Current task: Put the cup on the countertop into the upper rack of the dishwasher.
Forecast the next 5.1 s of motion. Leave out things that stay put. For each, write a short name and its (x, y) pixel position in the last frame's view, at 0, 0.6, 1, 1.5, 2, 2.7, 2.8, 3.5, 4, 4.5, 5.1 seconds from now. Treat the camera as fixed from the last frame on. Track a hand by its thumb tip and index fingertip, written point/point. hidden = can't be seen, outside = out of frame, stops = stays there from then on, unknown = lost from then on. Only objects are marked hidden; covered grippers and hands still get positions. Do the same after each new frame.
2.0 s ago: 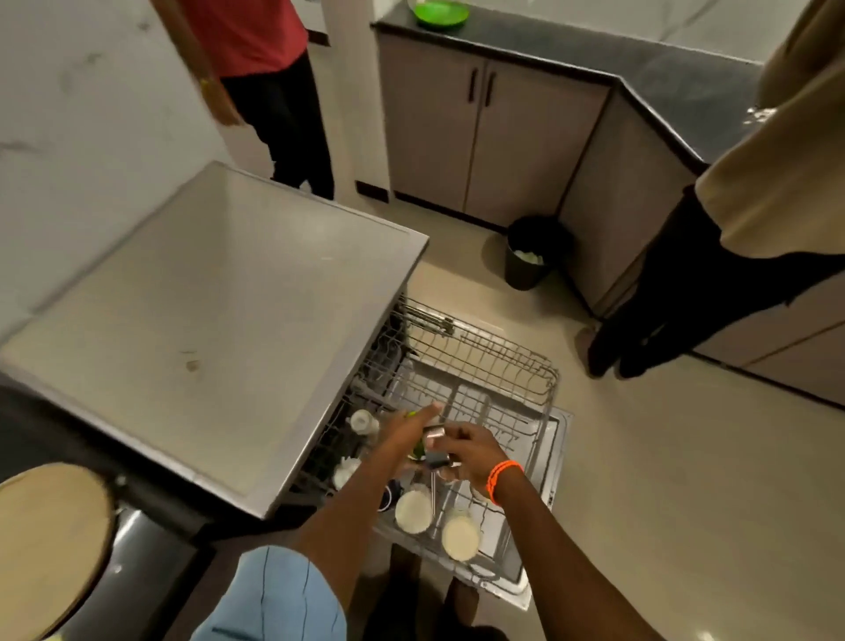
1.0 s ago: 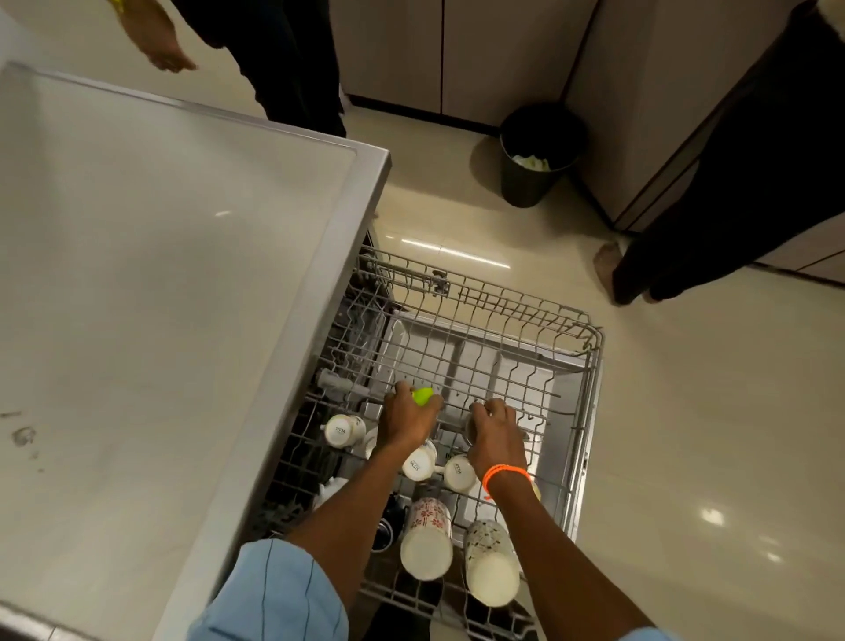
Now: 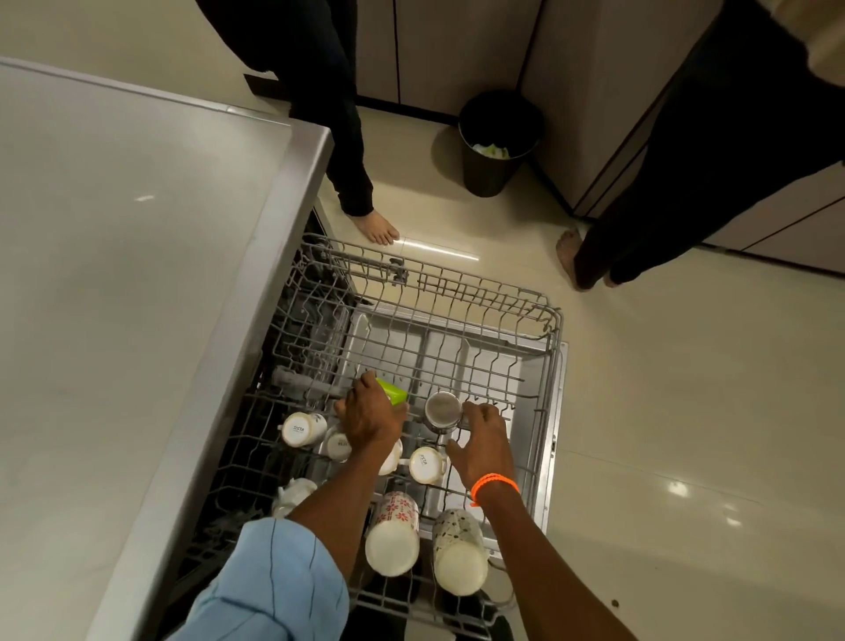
left hand: (408, 407)/(375, 383) (391, 401)/(352, 388) (349, 421)/(334, 417) outside unknown
right hand: (447, 443)/(462, 407) (436, 443)/(451, 400) (358, 421)/(371, 372) outside unknown

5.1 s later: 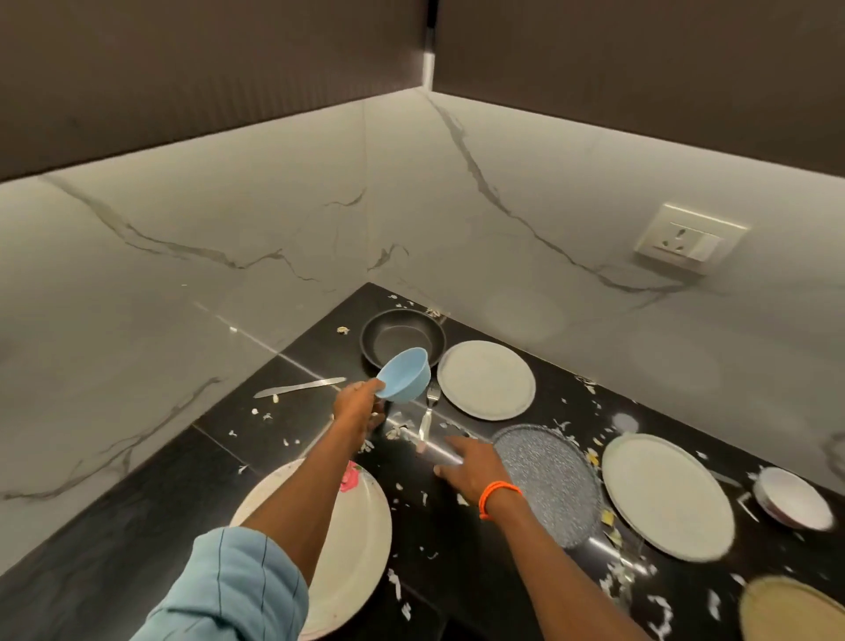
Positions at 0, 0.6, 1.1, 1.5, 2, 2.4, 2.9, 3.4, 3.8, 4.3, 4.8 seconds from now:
light blue bowl: (404, 375) (621, 483) (744, 520) (728, 529) outside outside outside outside outside outside outside
small white floral bowl: (792, 500) (792, 500) (792, 500) (796, 507) outside outside outside outside hidden hidden outside
left hand: (382, 389)/(379, 389) (609, 488)/(604, 481) (734, 517)/(722, 510) (737, 536)/(711, 518) outside/(832, 552) outside outside outside outside unknown
right hand: (436, 470)/(439, 442) (759, 559)/(749, 551) (816, 540)/(811, 520) (819, 538)/(809, 528) outside outside outside unknown

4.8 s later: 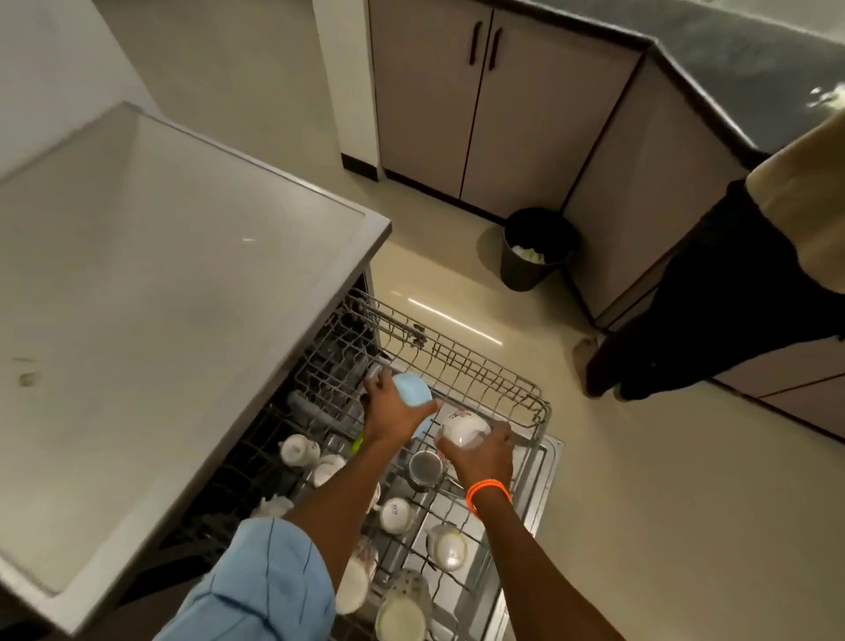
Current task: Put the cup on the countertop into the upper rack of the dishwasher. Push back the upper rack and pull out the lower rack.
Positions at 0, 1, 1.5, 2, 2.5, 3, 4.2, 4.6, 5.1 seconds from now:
light blue bowl: (412, 395) (407, 382) (300, 362) stops
small white floral bowl: (465, 431) (458, 424) (456, 420) (288, 335) stops
upper dishwasher rack: (396, 456) (396, 456) (396, 456) (396, 456) (396, 456) (396, 456) (336, 432) (292, 404) (277, 396)
left hand: (441, 403)/(390, 371) (432, 395)/(388, 364) (419, 416)/(366, 399) (457, 493)/(405, 515) (507, 563)/(505, 592) (493, 554)/(500, 562) (414, 481)/(424, 478) (351, 438)/(348, 442) (283, 397)/(280, 404)
right hand: (432, 436)/(485, 425) (433, 434)/(479, 406) (444, 432)/(475, 404) (484, 488)/(491, 450) (524, 525)/(522, 524) (516, 521)/(524, 541) (414, 457)/(426, 468) (351, 418)/(364, 432) (290, 377)/(305, 386)

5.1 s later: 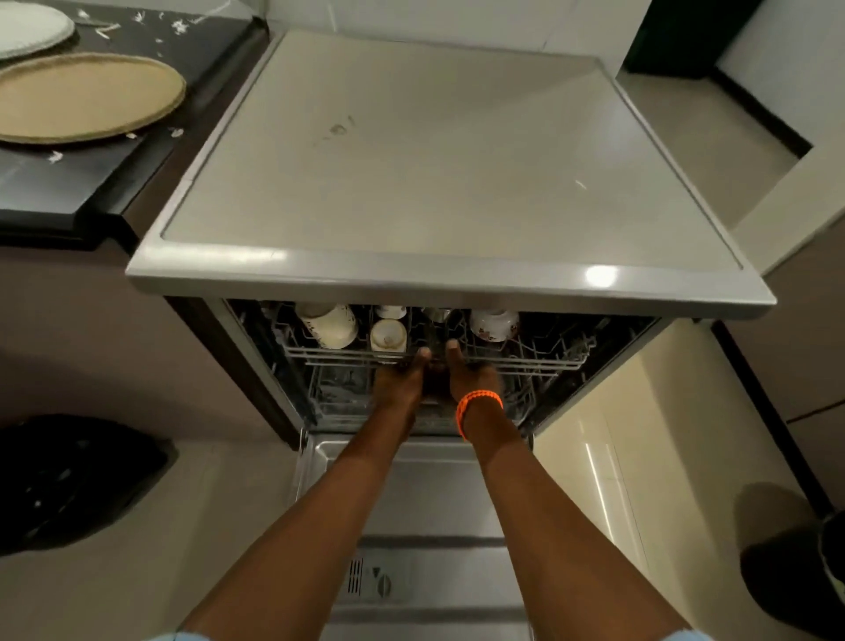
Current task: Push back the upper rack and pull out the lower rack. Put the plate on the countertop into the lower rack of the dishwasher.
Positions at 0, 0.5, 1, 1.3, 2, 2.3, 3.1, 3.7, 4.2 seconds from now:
upper dishwasher rack: (433, 333) (449, 360) stops
lower dishwasher rack: (422, 400) (422, 400) (424, 400) (426, 425) (425, 519) (423, 578) outside stops
left hand: (432, 350)/(423, 353) (422, 414)/(411, 403) (423, 448)/(420, 403) (433, 490)/(422, 444) outside/(421, 603) outside outside/(310, 589) unknown
right hand: (457, 341)/(455, 366) (441, 409)/(460, 406) (424, 442)/(435, 400) (430, 487)/(437, 440) outside/(439, 590) outside outside/(422, 594) unknown

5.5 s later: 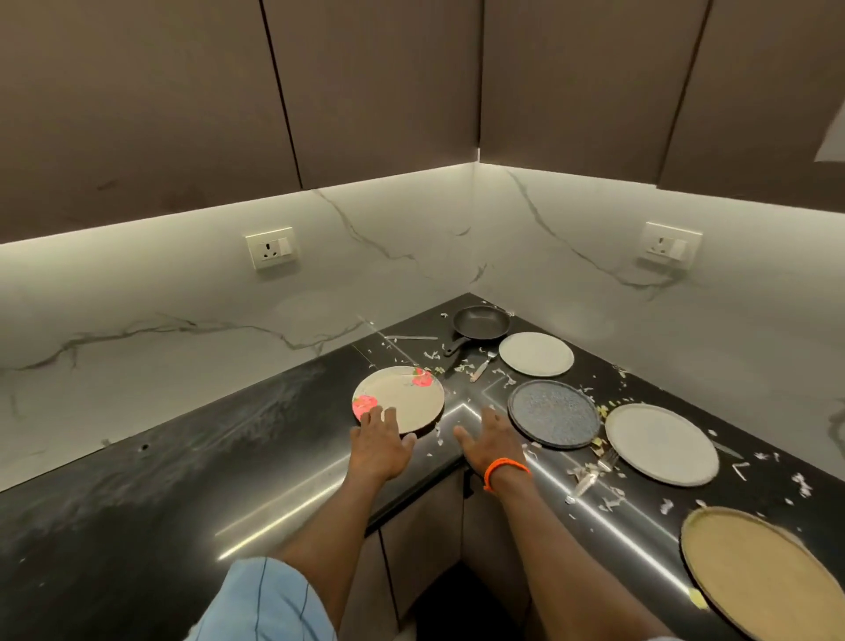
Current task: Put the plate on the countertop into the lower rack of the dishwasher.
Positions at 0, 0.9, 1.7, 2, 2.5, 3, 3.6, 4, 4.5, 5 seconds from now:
white plate with pink roses: (399, 398) (396, 397) (410, 384) (449, 417) (571, 517) outside outside outside outside outside
left hand: (414, 433)/(392, 409) (375, 415)/(361, 421) (366, 391)/(367, 387) (403, 405)/(408, 408) (517, 470)/(524, 470) outside outside outside outside outside
right hand: (456, 429)/(481, 409) (409, 420)/(429, 408) (455, 366)/(458, 384) (498, 377)/(489, 399) (661, 526)/(633, 542) outside outside outside outside outside

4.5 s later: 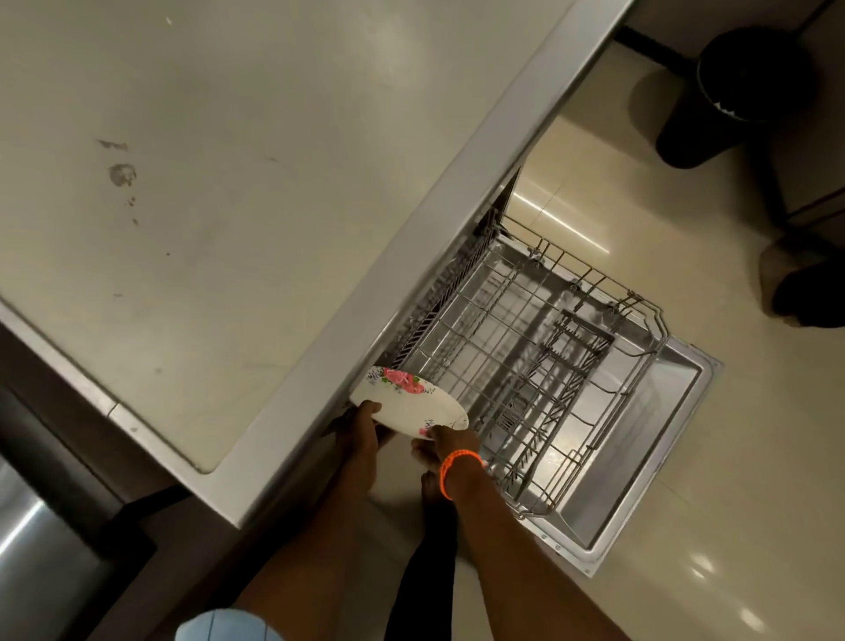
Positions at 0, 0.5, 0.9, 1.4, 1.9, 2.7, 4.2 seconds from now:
white plate with pink roses: (409, 403) (413, 393) (417, 388) (419, 389) hidden hidden hidden
left hand: (383, 410)/(380, 401) (379, 391)/(379, 396) (402, 385)/(403, 391) (406, 393)/(406, 410) (409, 402)/(416, 418) outside outside
right hand: (435, 432)/(430, 422) (420, 422)/(423, 419) (427, 414)/(435, 410) (431, 416)/(447, 415) (446, 384)/(451, 383) outside outside

